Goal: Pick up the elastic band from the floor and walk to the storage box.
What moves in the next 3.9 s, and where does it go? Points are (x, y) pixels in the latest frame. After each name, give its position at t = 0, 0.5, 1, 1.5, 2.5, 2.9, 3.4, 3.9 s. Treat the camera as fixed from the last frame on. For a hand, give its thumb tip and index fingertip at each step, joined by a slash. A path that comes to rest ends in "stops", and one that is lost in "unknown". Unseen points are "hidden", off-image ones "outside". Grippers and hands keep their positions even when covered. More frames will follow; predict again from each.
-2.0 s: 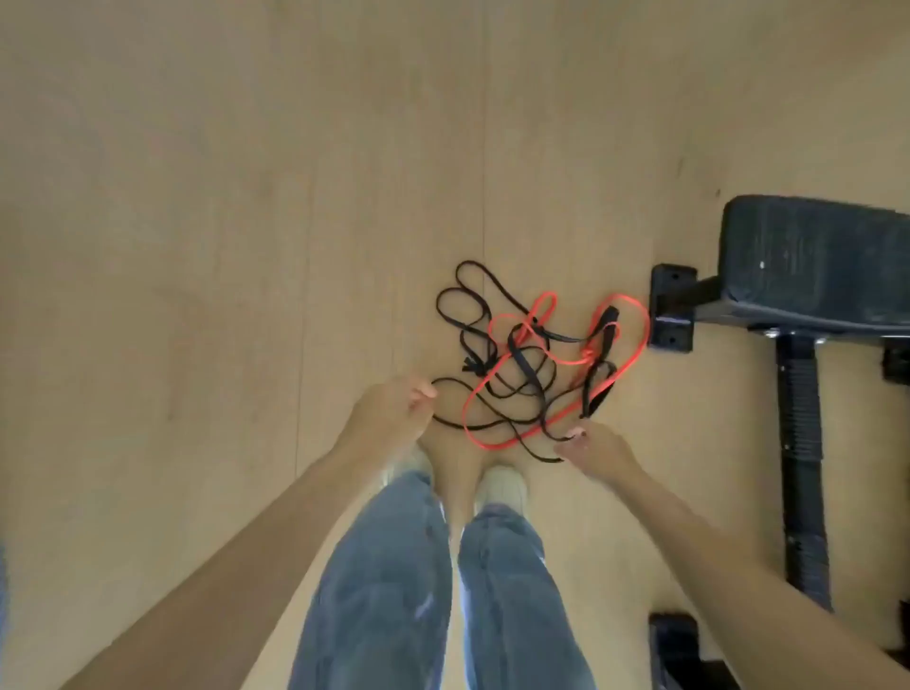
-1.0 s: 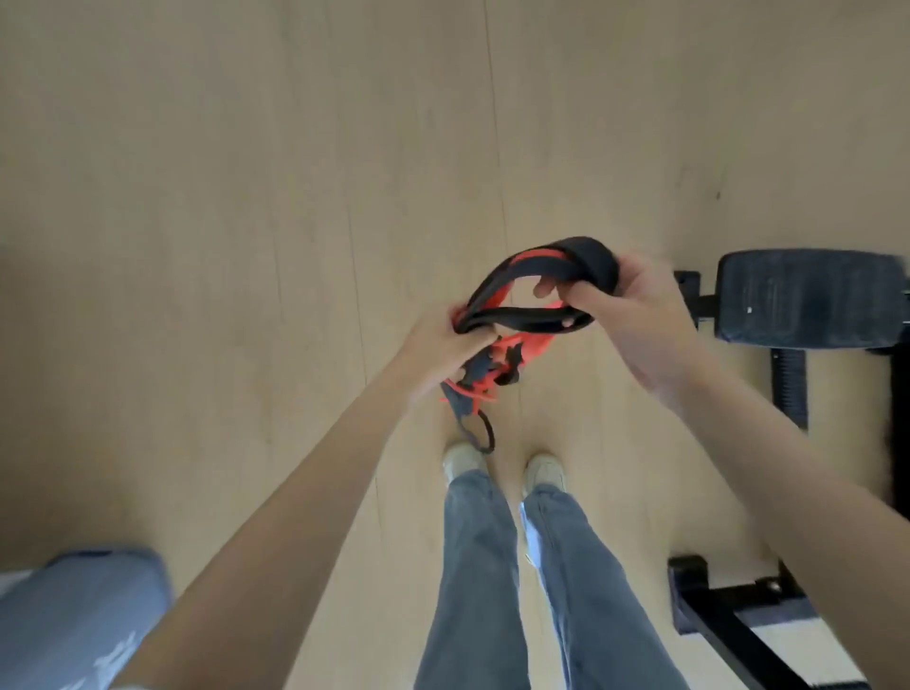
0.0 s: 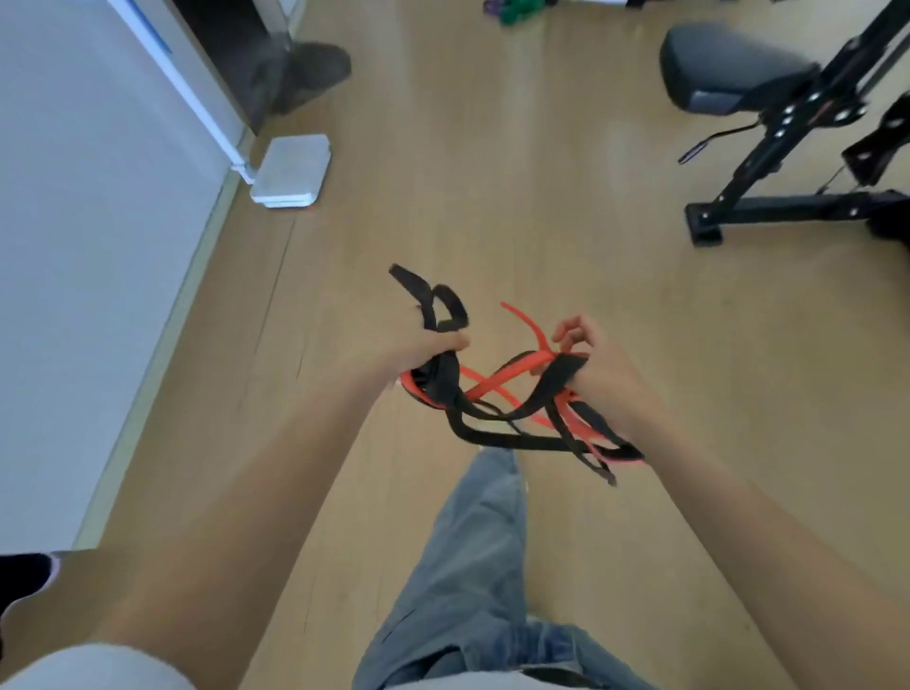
black elastic band: (476, 398) (532, 39) outside outside outside outside outside outside
orange elastic band: (519, 384) (540, 5) outside outside outside outside outside outside
left hand: (474, 338)/(451, 323) (546, 40)/(545, 28) outside outside outside outside outside outside
right hand: (533, 366)/(551, 343) outside outside outside outside outside (507, 12)/(510, 12) outside

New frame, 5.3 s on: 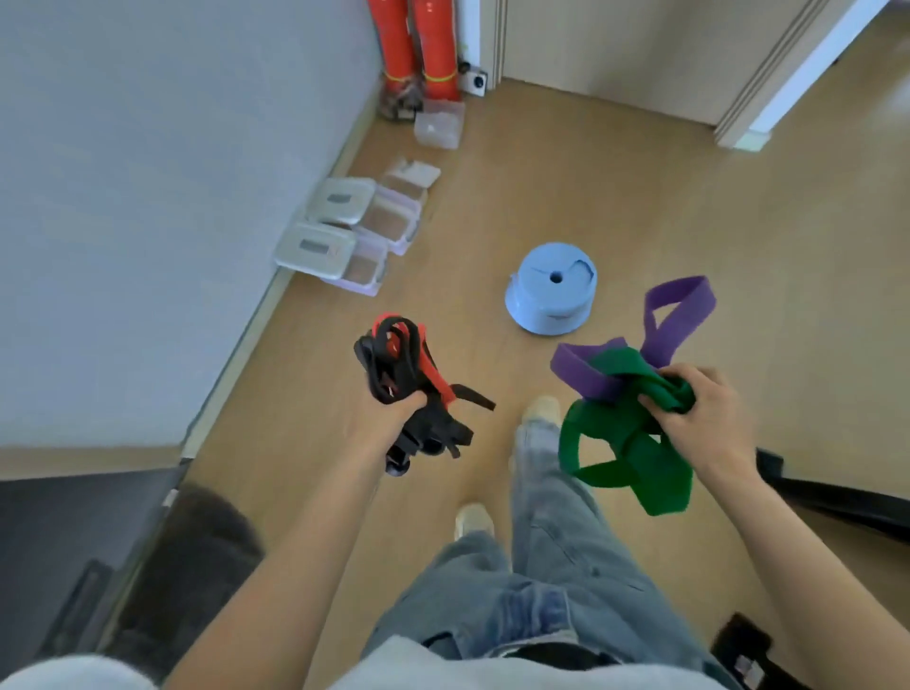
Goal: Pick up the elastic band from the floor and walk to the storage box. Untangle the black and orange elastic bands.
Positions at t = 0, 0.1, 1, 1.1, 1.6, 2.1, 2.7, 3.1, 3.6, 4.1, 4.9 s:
black elastic band: (409, 391) (415, 342) (350, 118) (361, 123) (420, 146) (447, 238) (456, 237) (456, 244) (455, 225) (460, 193) (449, 189)
orange elastic band: (424, 363) (435, 300) (345, 68) (356, 78) (427, 127) (452, 218) (460, 227) (462, 230) (471, 216) (489, 189) (479, 191)
bunch of green and purple elastic bands: (633, 398) (617, 344) (470, 144) (467, 144) (480, 163) (491, 210) stops
left hand: (428, 393)/(409, 387) (422, 345)/(406, 342) (358, 119)/(350, 123) (366, 120)/(360, 130) (426, 150)/(418, 152) (447, 240)/(442, 243) (455, 230)/(448, 241) (435, 245)/(439, 243) (436, 203)/(431, 205) (434, 205)/(434, 218) (423, 181)/(422, 196)
right hand: (643, 399)/(651, 376) (619, 331)/(627, 311) (449, 86)/(449, 74) (450, 91)/(451, 80) (469, 126)/(471, 116) (470, 231)/(472, 240) (442, 217)/(446, 225) (450, 234)/(454, 237) (459, 208)/(452, 204) (437, 150)/(440, 152) (428, 155)/(432, 156)

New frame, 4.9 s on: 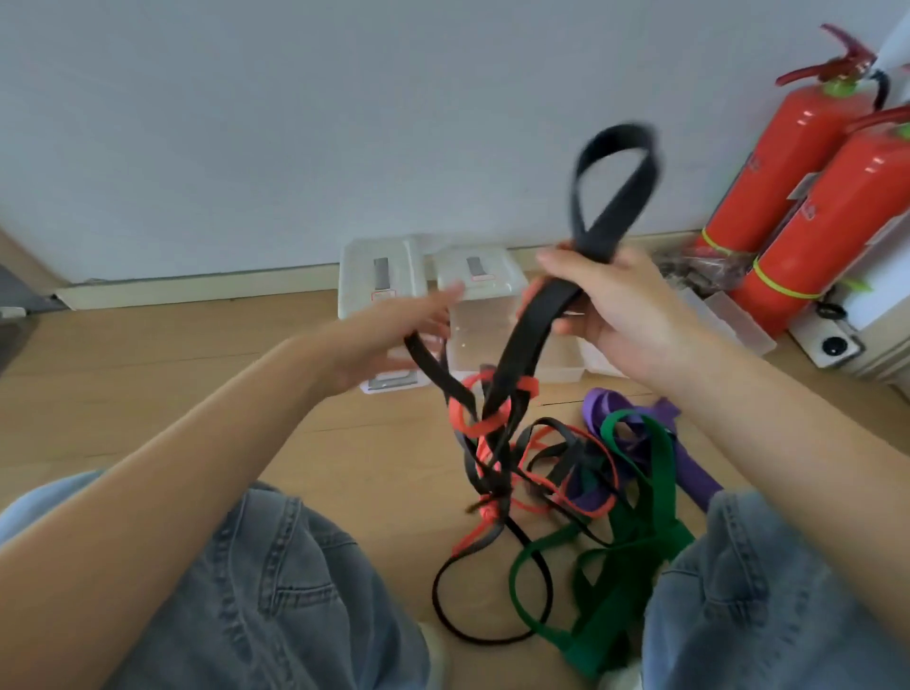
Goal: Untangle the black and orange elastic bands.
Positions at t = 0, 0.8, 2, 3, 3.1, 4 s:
black elastic band: (515, 370) (545, 377) (498, 393) (430, 403) (456, 447) (456, 447)
orange elastic band: (505, 448) (488, 415) (492, 483) (471, 537) stops
left hand: (472, 290)/(465, 326) (417, 255)/(424, 273) (483, 356)/(496, 341) (461, 301)/(460, 275) (496, 372)/(499, 344) (519, 352)/(508, 361)
right hand: (537, 250)/(541, 260) (541, 327)/(543, 336) (588, 320)/(577, 345) (591, 330)/(569, 329) (537, 355)/(515, 303) (526, 420)/(497, 337)

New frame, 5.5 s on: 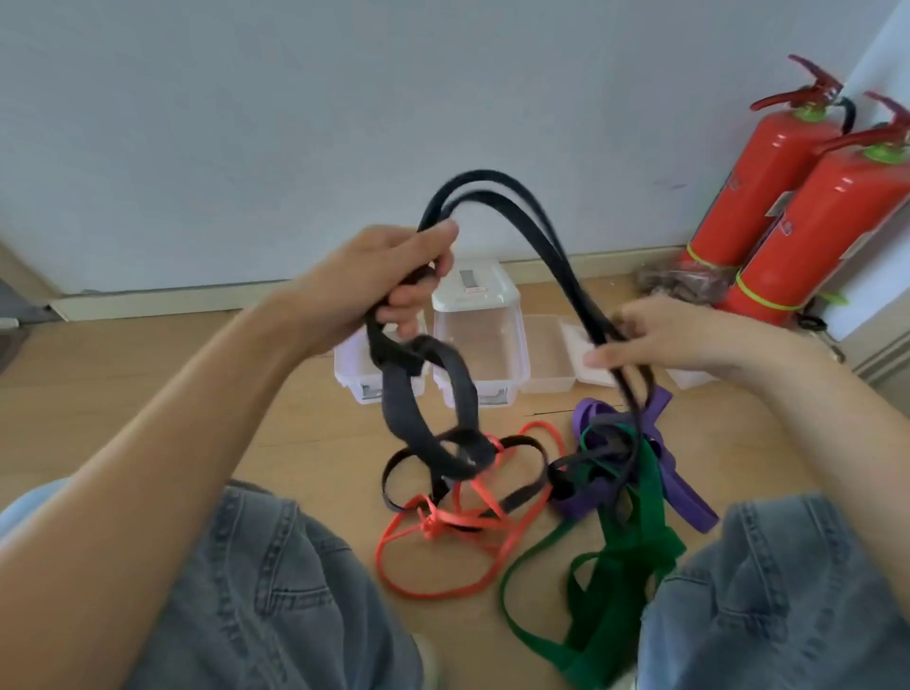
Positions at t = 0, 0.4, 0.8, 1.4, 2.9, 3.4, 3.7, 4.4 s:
black elastic band: (476, 320) (474, 410) (513, 397) (477, 376) (531, 354) (472, 445) (500, 395) (487, 413)
orange elastic band: (462, 519) (462, 519) (462, 519) (462, 519) (462, 519) (462, 519) (462, 519) (426, 528)
left hand: (461, 232)/(441, 284) (519, 348)/(509, 410) (479, 429)/(489, 403) (453, 334)/(472, 314) (499, 400)/(500, 404) (488, 404)/(486, 392) (492, 379)/(494, 368) (507, 360)/(516, 313)
right hand: (573, 367)/(579, 349) (508, 368)/(498, 374) (573, 285)/(581, 319) (541, 382)/(575, 404) (597, 234)/(598, 238) (505, 382)/(496, 362) (507, 338)/(503, 343) (504, 413)/(491, 378)

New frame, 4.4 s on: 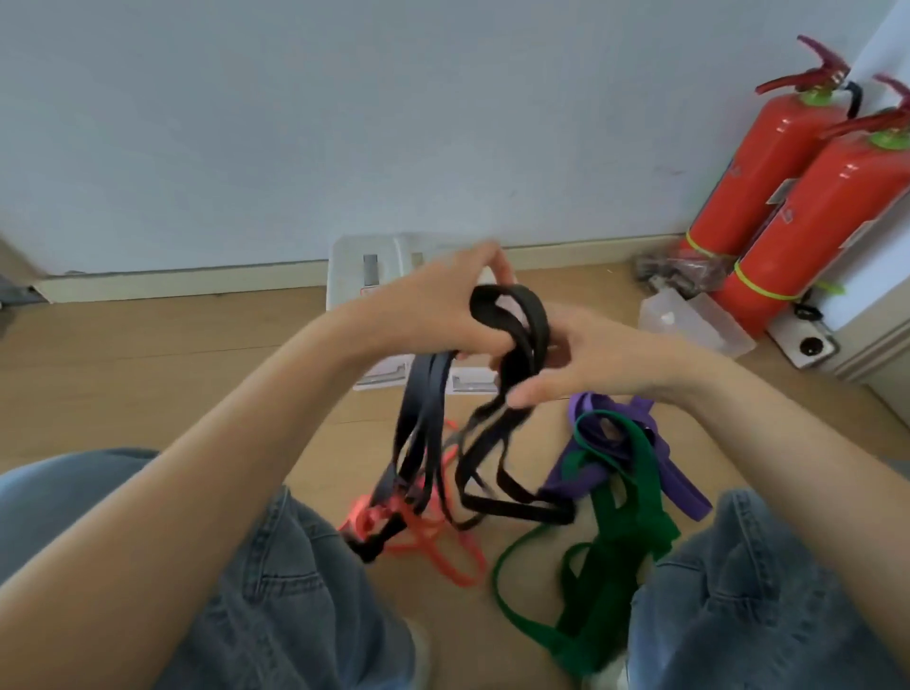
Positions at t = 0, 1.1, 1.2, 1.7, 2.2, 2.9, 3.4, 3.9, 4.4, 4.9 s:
black elastic band: (483, 398) (540, 354) (506, 361) (581, 324) (614, 347) (593, 360) (577, 317) (590, 329) (568, 347) (542, 373)
orange elastic band: (419, 515) (418, 460) (436, 463) (493, 430) (428, 462) (421, 352) (462, 358) (431, 328) (416, 409) (414, 380)
left hand: (505, 343)/(515, 294) (453, 343)/(456, 335) (482, 315)/(471, 307) (489, 445)/(516, 356) (460, 429)/(462, 400) (395, 255)/(411, 272) (491, 267)/(491, 276) (395, 232)/(410, 249) (422, 274)/(430, 296) (464, 243)/(478, 262)
right hand: (501, 398)/(488, 362) (531, 356)/(531, 328) (487, 406)/(476, 361) (548, 280)/(558, 298) (583, 295)/(600, 306) (585, 332)/(601, 334) (537, 305)/(538, 305) (556, 301)/(562, 307) (529, 326)/(534, 329) (511, 361)/(510, 347)

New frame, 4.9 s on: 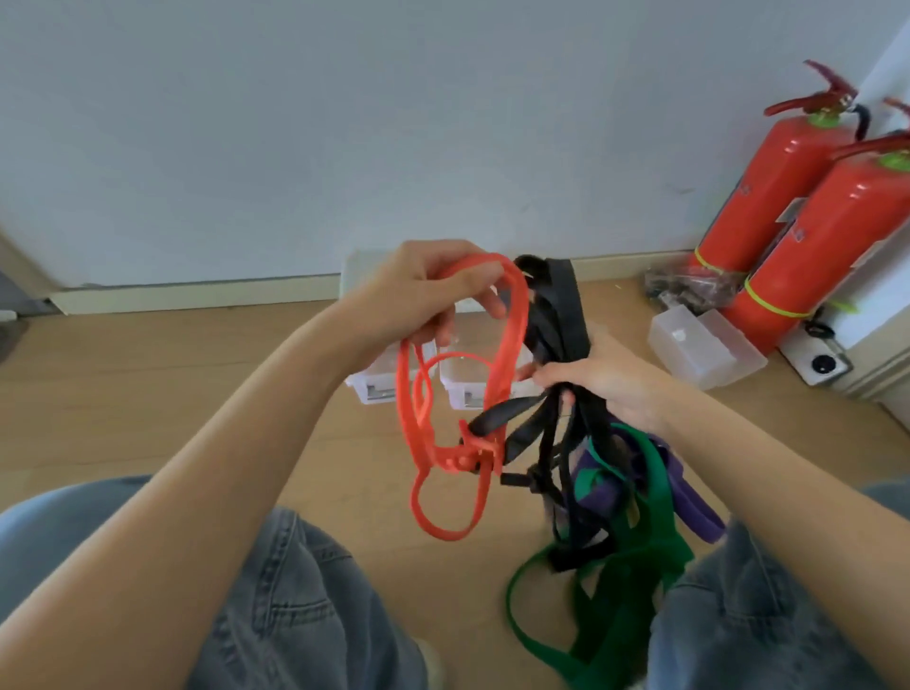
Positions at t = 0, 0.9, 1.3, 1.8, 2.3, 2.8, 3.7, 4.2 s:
black elastic band: (562, 391) (621, 369) (620, 376) (572, 341) (584, 376) (578, 353) (606, 367) (573, 380)
orange elastic band: (458, 405) (519, 389) (473, 380) (505, 478) (470, 425) (473, 432) (464, 482) (476, 415)
left hand: (490, 264)/(502, 283) (457, 346)/(448, 375) (371, 315)/(358, 352) (516, 453)/(522, 410) (508, 305)/(496, 311) (436, 405)/(430, 351) (468, 471)/(467, 422) (526, 358)/(525, 352)
right hand: (530, 379)/(529, 364) (598, 304)/(621, 315) (581, 318)/(614, 328) (560, 280)/(548, 290) (557, 352)/(564, 353) (555, 322)/(551, 335) (580, 309)/(606, 325) (551, 402)/(551, 389)

